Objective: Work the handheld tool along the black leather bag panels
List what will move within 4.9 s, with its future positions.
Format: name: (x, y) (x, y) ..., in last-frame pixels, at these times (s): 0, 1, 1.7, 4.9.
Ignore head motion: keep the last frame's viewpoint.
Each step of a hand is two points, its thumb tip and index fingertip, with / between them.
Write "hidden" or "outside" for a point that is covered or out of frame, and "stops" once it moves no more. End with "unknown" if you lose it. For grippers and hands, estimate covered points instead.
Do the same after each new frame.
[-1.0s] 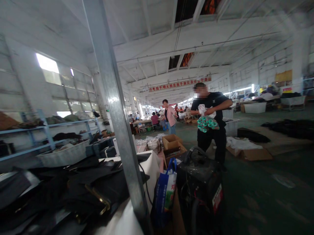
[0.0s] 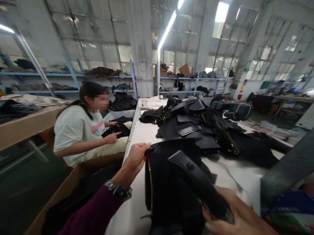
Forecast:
black handheld trimming tool: (200, 183) (183, 172) (253, 195) (207, 199)
black leather bag panel with gold zipper: (174, 186) (183, 208) (195, 206) (188, 207)
left hand: (152, 142)/(150, 147) (163, 159)/(161, 168) (191, 170)/(187, 167) (169, 184)/(172, 184)
right hand: (207, 224)/(200, 205) (187, 196)/(189, 193) (258, 219)/(261, 228) outside/(216, 220)

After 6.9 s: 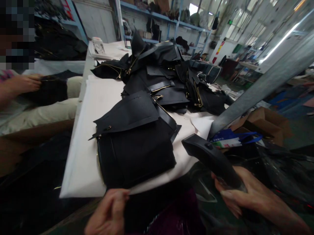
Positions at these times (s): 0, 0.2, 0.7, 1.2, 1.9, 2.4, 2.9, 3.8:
black handheld trimming tool: (215, 162) (211, 177) (195, 187) (195, 179) (174, 194) (157, 206) (164, 187) (186, 156)
black leather bag panel with gold zipper: (135, 144) (135, 144) (135, 144) (127, 143) (128, 144) (128, 143) (126, 146) (130, 145)
left hand: (128, 187)/(131, 182) (163, 189)/(166, 189) (157, 172)/(164, 176) (158, 161)/(156, 156) (148, 174)/(155, 175) (119, 190)/(124, 184) (126, 189)/(132, 183) (123, 189)/(129, 176)
right hand: (217, 189)/(220, 188) (218, 209)/(219, 203) (204, 223)/(205, 213) (204, 212)/(201, 201) unknown

